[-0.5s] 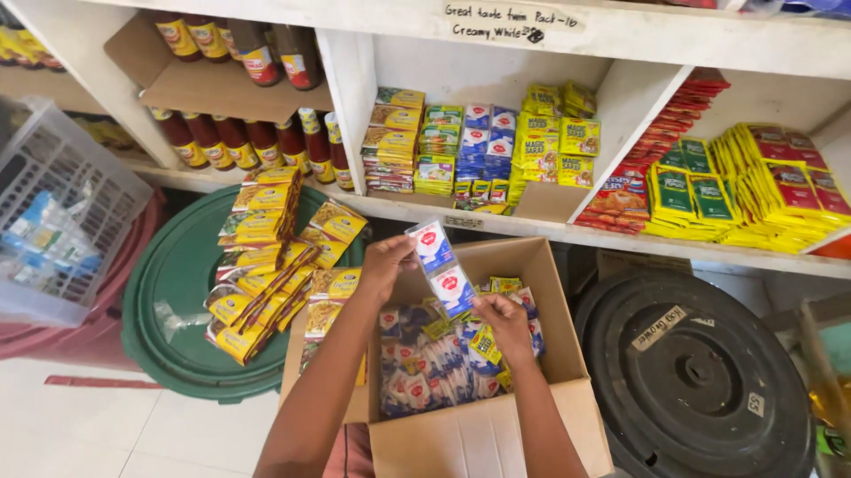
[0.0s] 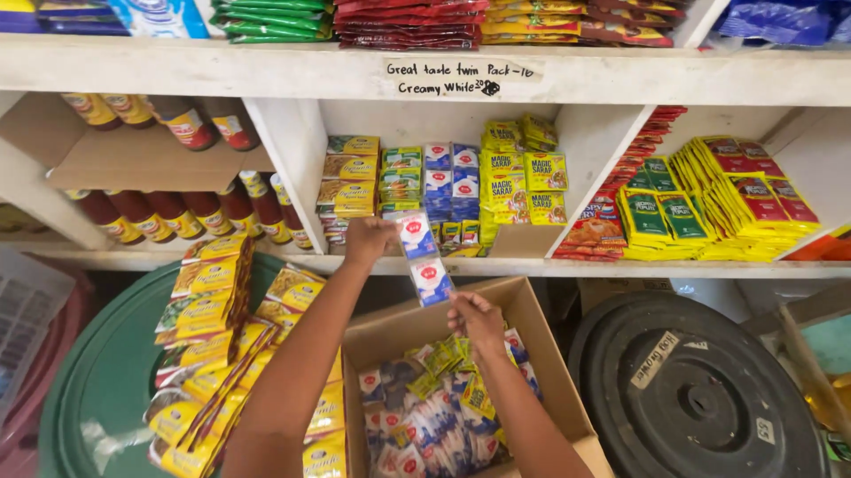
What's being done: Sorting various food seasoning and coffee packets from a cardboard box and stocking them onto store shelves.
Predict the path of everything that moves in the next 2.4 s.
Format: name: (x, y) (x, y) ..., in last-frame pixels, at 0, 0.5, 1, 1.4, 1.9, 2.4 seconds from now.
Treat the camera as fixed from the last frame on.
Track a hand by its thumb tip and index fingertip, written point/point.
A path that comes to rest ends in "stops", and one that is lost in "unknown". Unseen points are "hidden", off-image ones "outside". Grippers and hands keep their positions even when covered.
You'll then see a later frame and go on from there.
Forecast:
blue and white seasoning sachet strip: (423, 259) (441, 179) (446, 170) (444, 170) (436, 164) (436, 164)
left hand: (400, 226)/(396, 232) (422, 157)/(419, 160) (428, 149)/(419, 154) (422, 151)/(415, 154) (420, 147)/(417, 148) (429, 378)/(426, 384)
right hand: (454, 296)/(450, 298) (457, 215)/(454, 216) (457, 198)/(452, 201) (455, 201)/(451, 204) (446, 241)/(450, 236) (461, 423)/(460, 411)

